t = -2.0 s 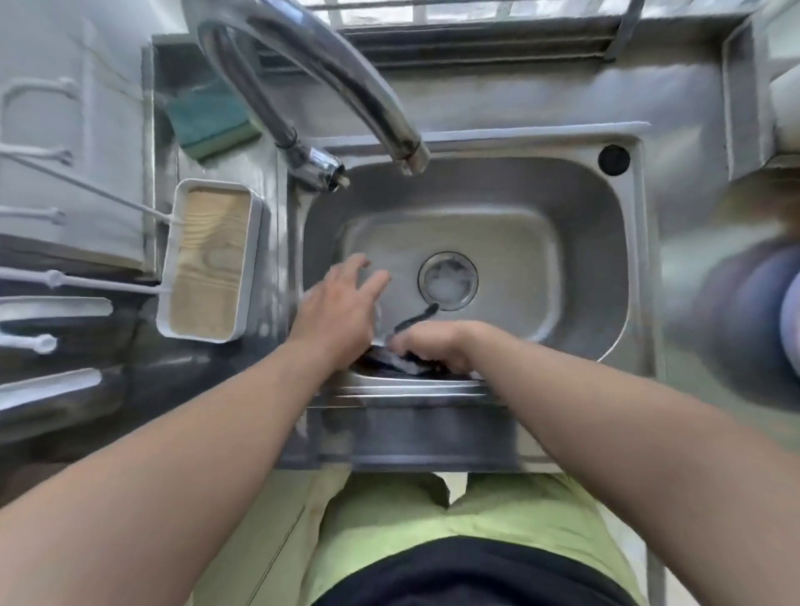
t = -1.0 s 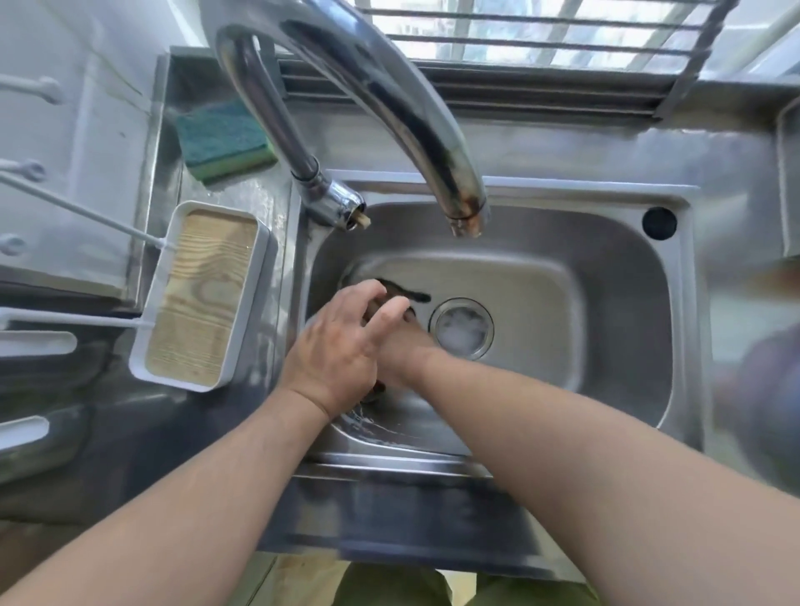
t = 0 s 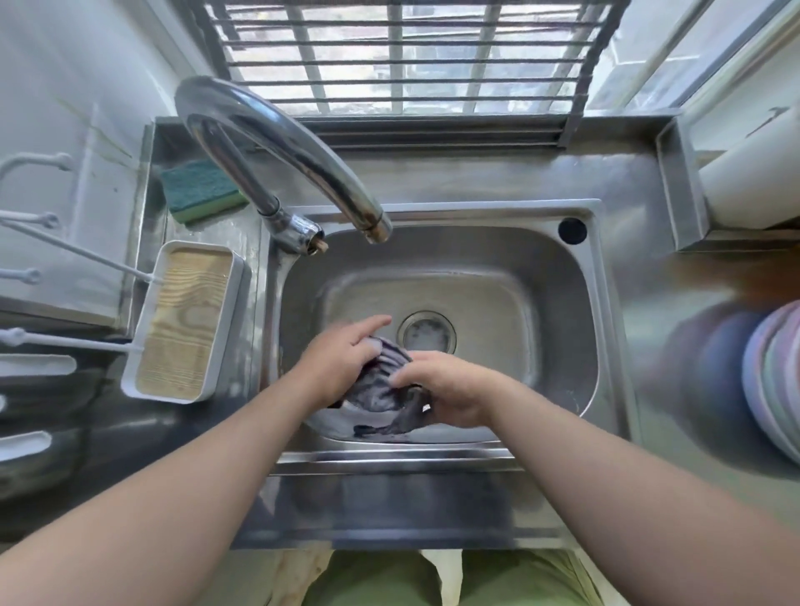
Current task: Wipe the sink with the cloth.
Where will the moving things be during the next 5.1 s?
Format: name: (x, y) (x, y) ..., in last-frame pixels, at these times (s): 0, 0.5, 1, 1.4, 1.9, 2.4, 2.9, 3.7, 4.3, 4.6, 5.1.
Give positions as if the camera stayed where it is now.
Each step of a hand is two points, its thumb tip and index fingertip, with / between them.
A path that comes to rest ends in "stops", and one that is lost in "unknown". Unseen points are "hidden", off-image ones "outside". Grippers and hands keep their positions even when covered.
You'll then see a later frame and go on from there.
dark gray and red cloth: (382, 390) (426, 344) (455, 329) (441, 351) (416, 374) (460, 358) (452, 346) (440, 328) hidden hidden hidden
left hand: (383, 347)/(390, 332) (388, 302)/(394, 308) (408, 352)/(431, 317) (412, 330)/(415, 317) (424, 368)/(434, 366) (430, 354)/(447, 321) (411, 339)/(414, 338) (417, 357)/(435, 312) (408, 330)/(414, 321) (410, 346)/(416, 353) (434, 373)/(442, 355)
right hand: (387, 387)/(374, 377) (449, 342)/(452, 351) (429, 336)/(432, 322) (426, 365)/(429, 351) (430, 349)/(422, 336) (434, 357)/(453, 353) (439, 341)/(433, 344) (436, 342)/(431, 344) (430, 350)/(426, 359) (436, 335)/(423, 316) (432, 331)/(422, 321)

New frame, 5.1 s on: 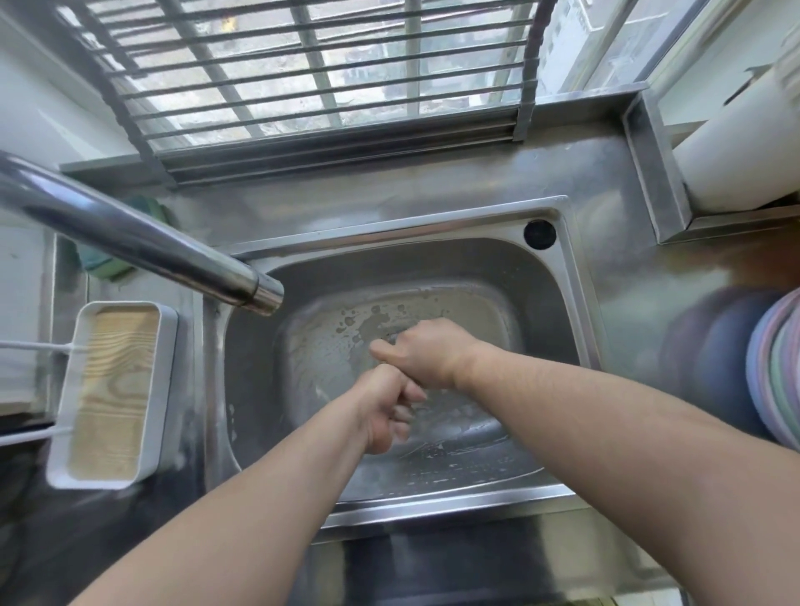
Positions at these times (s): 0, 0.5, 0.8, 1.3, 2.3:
dark gray and red cloth: hidden (399, 356) (429, 380) (431, 374) (435, 363)
left hand: (406, 409)/(411, 390) (400, 388)/(394, 344) (398, 381)/(399, 365) (382, 388)/(396, 387) (410, 333)/(438, 354)
right hand: (402, 360)/(389, 350) (406, 368)/(390, 357) (417, 400)/(427, 375) (407, 371)/(387, 353) (456, 329)/(454, 339)

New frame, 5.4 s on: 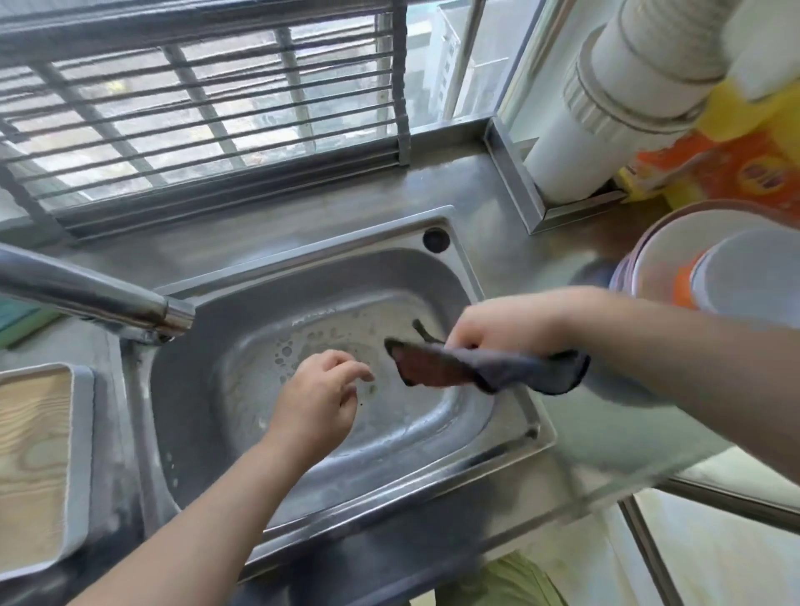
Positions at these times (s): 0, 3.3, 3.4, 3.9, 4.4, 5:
dark gray and red cloth: (481, 367) (238, 497) (199, 411) (373, 296) (275, 349) (412, 372)
left hand: (344, 388)/(369, 381) (219, 447)/(225, 410) (230, 445)/(223, 404) (235, 447)/(235, 408) (232, 450)/(235, 407) (225, 448)/(228, 412)
right hand: (464, 389)/(473, 405) (184, 449)/(164, 453) (192, 367)/(180, 381) (410, 274)/(401, 271) (237, 389)/(237, 362) (385, 412)/(383, 387)

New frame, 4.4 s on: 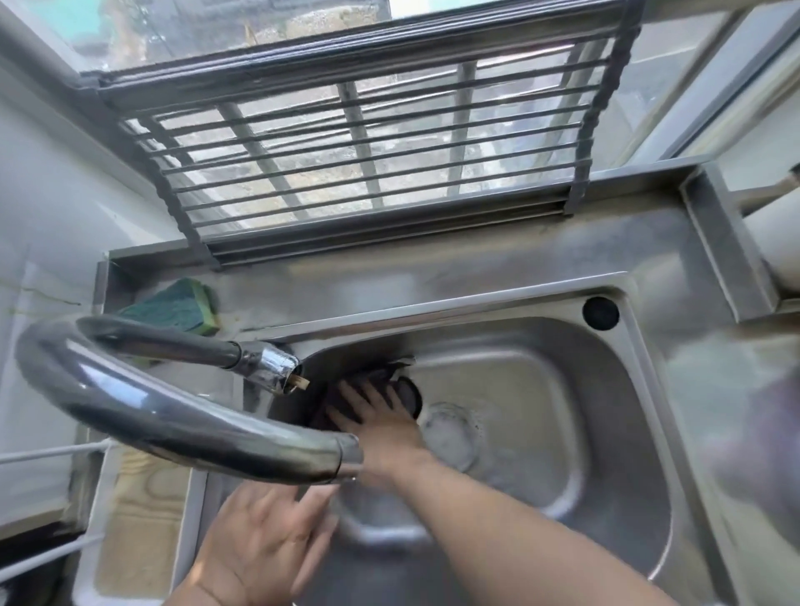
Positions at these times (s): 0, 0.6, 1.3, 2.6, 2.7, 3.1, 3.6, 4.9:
dark gray and red cloth: (379, 392) (525, 448) (365, 475) (320, 439) (299, 431) (463, 357) (342, 490) (432, 550)
left hand: (333, 521)/(343, 474) (326, 518)/(335, 478) (318, 509)/(327, 483) (314, 511)/(325, 480) (311, 512)/(321, 483) (307, 518)/(318, 484) (310, 518)/(324, 480) (309, 522)/(328, 478)
right hand: (338, 433)/(339, 397) (490, 492)/(485, 454) (361, 520)/(340, 492) (313, 450)/(298, 464) (340, 418)/(327, 426) (497, 338)/(495, 350) (321, 441)/(327, 417) (416, 535)/(412, 551)

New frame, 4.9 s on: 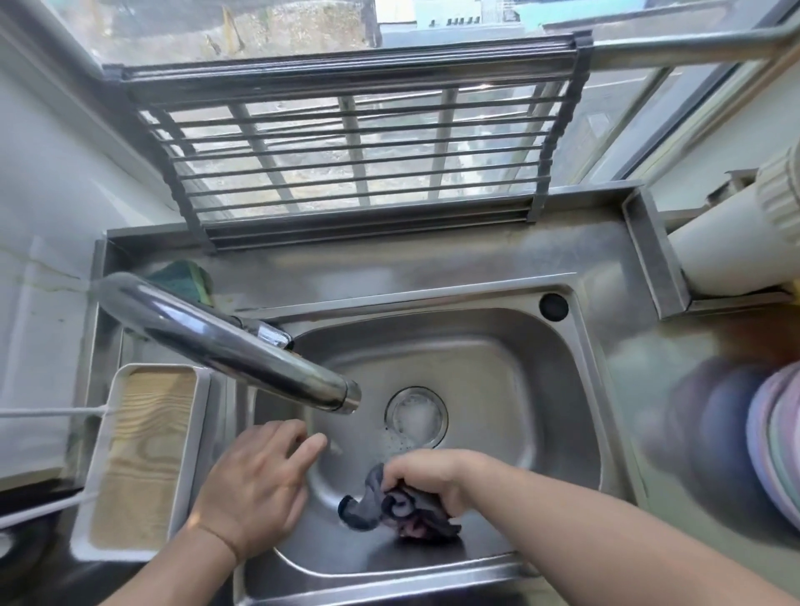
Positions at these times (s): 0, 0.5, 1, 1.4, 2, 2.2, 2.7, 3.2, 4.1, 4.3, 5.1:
dark gray and red cloth: (402, 510) (456, 491) (342, 440) (502, 357) (349, 456) (361, 515) (368, 500) (504, 473) (426, 355) (478, 403) (349, 486)
right hand: (389, 497)/(385, 511) (447, 485)/(439, 497) (333, 394)/(325, 408) (499, 352)/(498, 347) (320, 483)/(330, 478) (333, 501)/(334, 530) (367, 498)/(367, 504) (483, 474)/(493, 485) (436, 353)/(456, 344) (491, 378)/(500, 379) (362, 495)/(343, 456)

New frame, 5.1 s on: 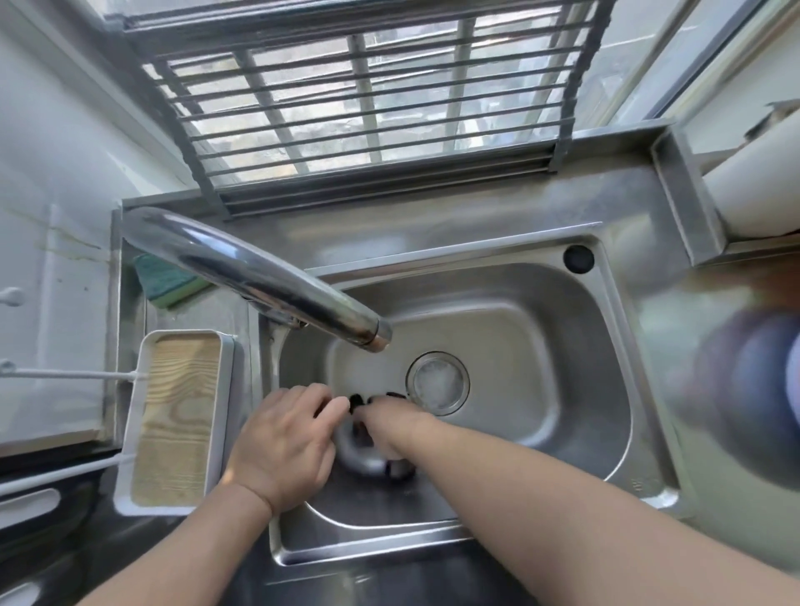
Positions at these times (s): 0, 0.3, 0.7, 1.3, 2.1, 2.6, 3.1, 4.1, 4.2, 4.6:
dark gray and red cloth: (375, 447) (515, 444) (452, 328) (528, 334) (546, 440) (556, 385) (330, 438) (305, 347) (304, 359) (382, 526)
left hand: (319, 442)/(330, 420) (321, 443)/(331, 420) (322, 443)/(332, 417) (321, 445)/(331, 420) (318, 443)/(331, 418) (319, 443)/(333, 415) (314, 431)/(323, 414) (326, 408)/(327, 402) (322, 413)/(330, 401) (326, 426)/(331, 401)
right hand: (389, 455)/(368, 419) (520, 441)/(501, 440) (418, 345)/(406, 325) (530, 364)/(521, 331) (531, 456)/(547, 446) (564, 435)/(562, 422) (307, 429)/(304, 430) (318, 333)/(304, 338) (307, 362)/(297, 363) (402, 548)/(374, 546)

